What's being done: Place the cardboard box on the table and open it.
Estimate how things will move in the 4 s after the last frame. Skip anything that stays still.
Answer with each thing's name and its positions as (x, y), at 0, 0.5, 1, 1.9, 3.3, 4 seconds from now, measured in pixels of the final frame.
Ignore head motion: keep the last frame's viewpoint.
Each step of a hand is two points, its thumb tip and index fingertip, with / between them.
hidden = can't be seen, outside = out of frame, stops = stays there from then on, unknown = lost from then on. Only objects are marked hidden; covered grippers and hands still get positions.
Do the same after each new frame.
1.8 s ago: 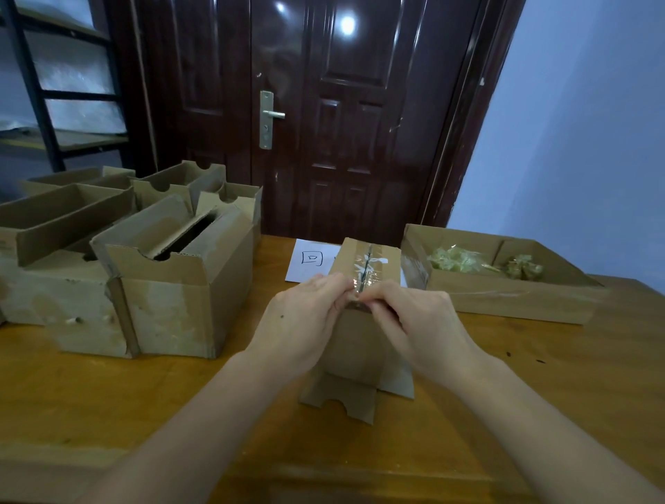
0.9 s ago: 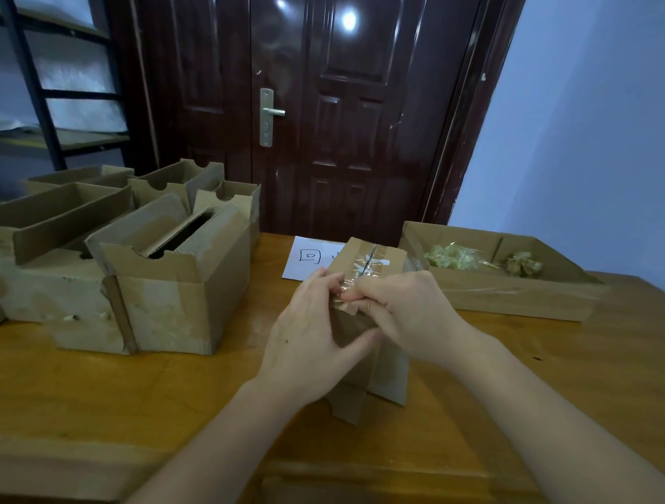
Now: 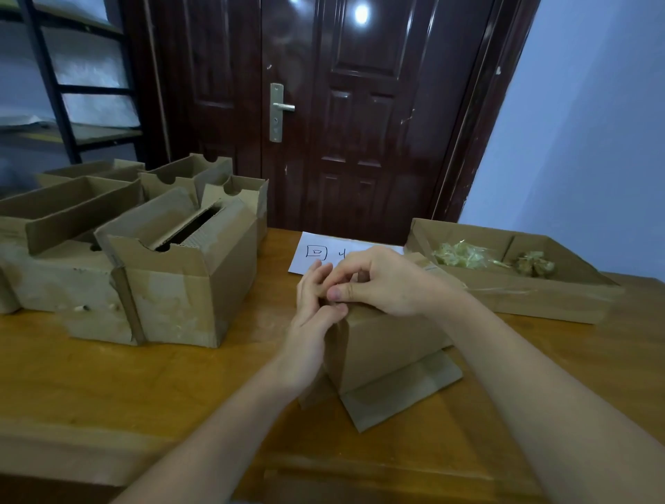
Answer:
cardboard box with white shipping label: (387, 335) (386, 338) (388, 335) (387, 337) (397, 334) (402, 337)
strip of clear packing tape: hidden hidden (348, 294) (367, 293) hidden hidden
left hand: (344, 308)/(333, 263) (343, 303)/(333, 265) (344, 293)/(333, 261) (349, 304)/(330, 261) (350, 290)/(356, 258) (382, 313)/(355, 262)
right hand: (327, 292)/(323, 294) (326, 278)/(324, 287) (347, 275)/(323, 275) (345, 301)/(333, 298) (358, 278)/(345, 278) (352, 279)/(348, 281)

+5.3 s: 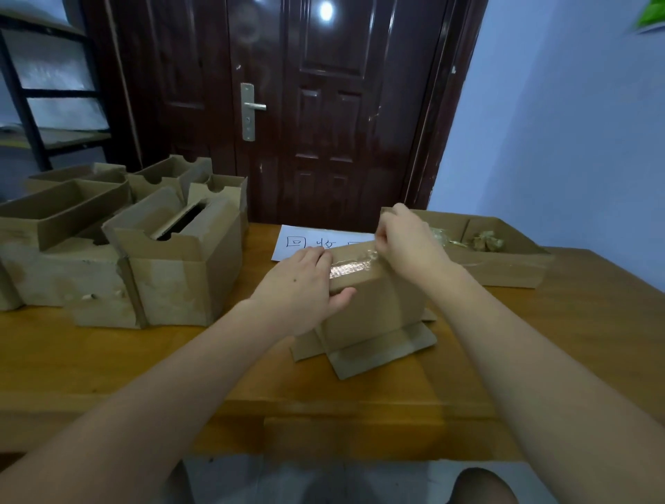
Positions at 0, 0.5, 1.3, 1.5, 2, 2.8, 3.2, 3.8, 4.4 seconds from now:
cardboard box with white shipping label: (366, 301) (371, 309) (362, 305) (358, 306) (343, 307) (339, 304) (321, 305) (322, 302) (327, 297)
strip of clear packing tape: (374, 254) (377, 256) (383, 260) (381, 259) (388, 248) (388, 251) (408, 238) (378, 252) (431, 225)
left hand: (352, 286)/(326, 256) (376, 290)/(356, 257) (374, 290)/(364, 251) (368, 292)/(355, 260) (369, 295)/(358, 263) (380, 285)/(366, 239) (364, 289)/(349, 243) (371, 292)/(360, 250) (374, 291)/(362, 261)
right hand: (380, 233)/(381, 238) (375, 250)/(377, 261) (392, 252)/(391, 249) (389, 251)/(390, 245) (394, 246)/(391, 245) (390, 246)/(387, 250) (420, 240)/(414, 236) (382, 247)/(379, 246) (439, 220)/(436, 218)

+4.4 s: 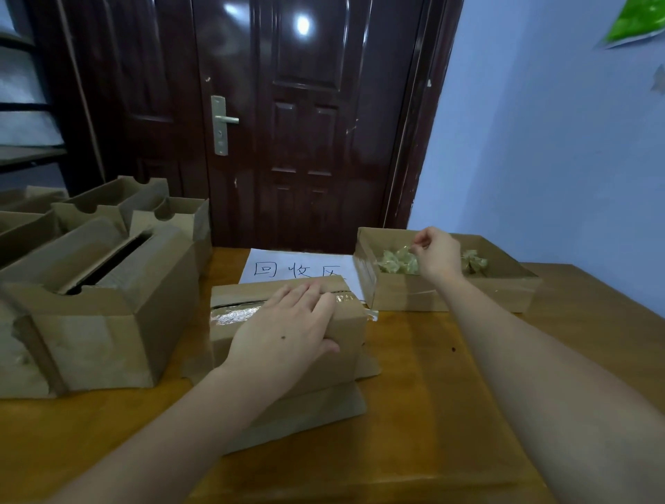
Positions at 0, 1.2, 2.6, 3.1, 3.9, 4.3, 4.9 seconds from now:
cardboard box with white shipping label: (289, 348) (290, 347) (314, 372) (310, 368) (319, 377) (346, 369) (355, 367)
left hand: (345, 338)/(331, 301) (279, 331)/(252, 275) (294, 324)/(297, 300) (248, 313)/(259, 307) (305, 372)/(306, 342) (342, 390)/(347, 335) (330, 345)/(342, 334)
right hand: (418, 245)/(415, 243) (309, 313)/(323, 271) (359, 283)/(337, 267) (371, 299)/(360, 293) (319, 344)/(356, 302) (350, 313)/(354, 304) (344, 420)/(350, 301)

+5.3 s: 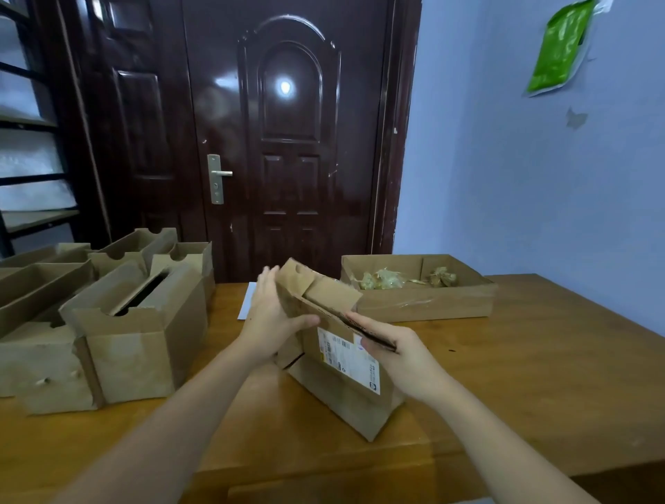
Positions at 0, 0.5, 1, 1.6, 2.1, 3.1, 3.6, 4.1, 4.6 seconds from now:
cardboard box with white shipping label: (335, 343) (344, 303) (320, 316) (310, 328) (322, 365) (335, 388) (440, 374) (458, 358) (456, 360)
left hand: (321, 319)/(279, 265) (293, 285)/(267, 243) (270, 305)/(263, 267) (264, 309)/(255, 269) (277, 415)/(266, 314) (299, 430)/(291, 354) (420, 410)/(389, 345) (450, 376)/(416, 333) (439, 371)/(421, 350)
right hand: (364, 341)/(345, 311) (401, 273)/(433, 253) (368, 325)/(394, 271) (376, 375)/(388, 288) (385, 393)/(384, 301) (341, 425)/(339, 358) (450, 405)/(435, 351) (475, 357)/(467, 340) (468, 360)/(470, 348)

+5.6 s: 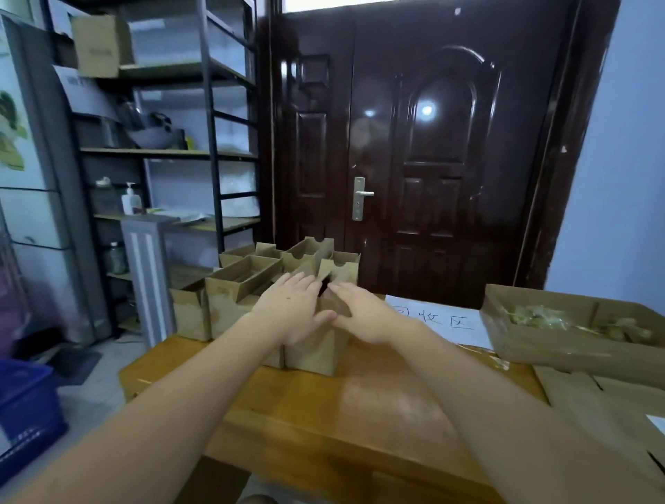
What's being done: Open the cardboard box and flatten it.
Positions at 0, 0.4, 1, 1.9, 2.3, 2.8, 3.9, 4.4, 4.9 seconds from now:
cardboard box with yellow and red sticker: (320, 327) (337, 329) (435, 347) (435, 355) (433, 351) (431, 349) (433, 346) (429, 350) (421, 371)
left hand: (337, 309)/(324, 275) (338, 316)/(325, 296) (450, 319)/(440, 344) (460, 367)/(452, 309) (462, 363)/(451, 309) (445, 346)/(409, 298) (448, 345)/(421, 313) (446, 368)/(425, 324) (439, 336)/(417, 300)
right hand: (326, 314)/(332, 283) (343, 316)/(335, 301) (484, 347)/(463, 315) (434, 346)/(445, 303) (438, 341)/(446, 294) (435, 342)/(440, 303) (445, 338)/(458, 345) (464, 326)/(476, 318) (460, 370)/(461, 315)

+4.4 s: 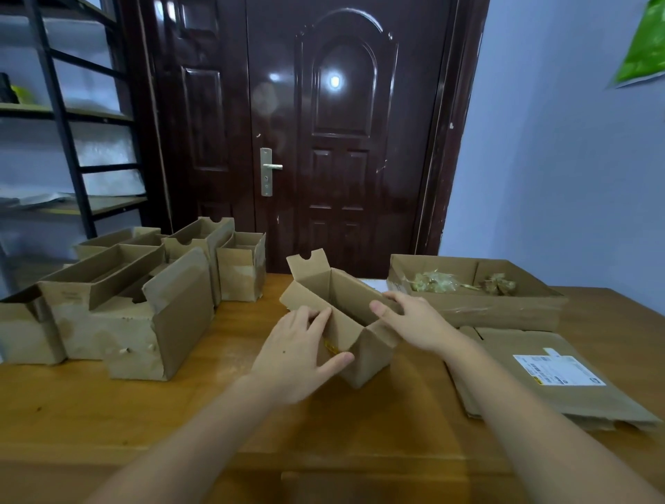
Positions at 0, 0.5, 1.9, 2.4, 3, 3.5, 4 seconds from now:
cardboard box with yellow and red sticker: (343, 325) (338, 347) (349, 324) (351, 334) (360, 372) (357, 365) (358, 356)
left hand: (351, 351)/(331, 306) (344, 318)/(323, 280) (312, 369)/(291, 312) (314, 352)/(291, 312) (318, 308)/(307, 308) (322, 355)/(327, 327) (330, 383)/(338, 327)
right hand: (368, 303)/(381, 292) (366, 350)/(366, 291) (382, 372)/(410, 317) (394, 358)/(408, 317) (406, 330)/(405, 306) (400, 327)/(406, 301) (317, 388)/(330, 335)

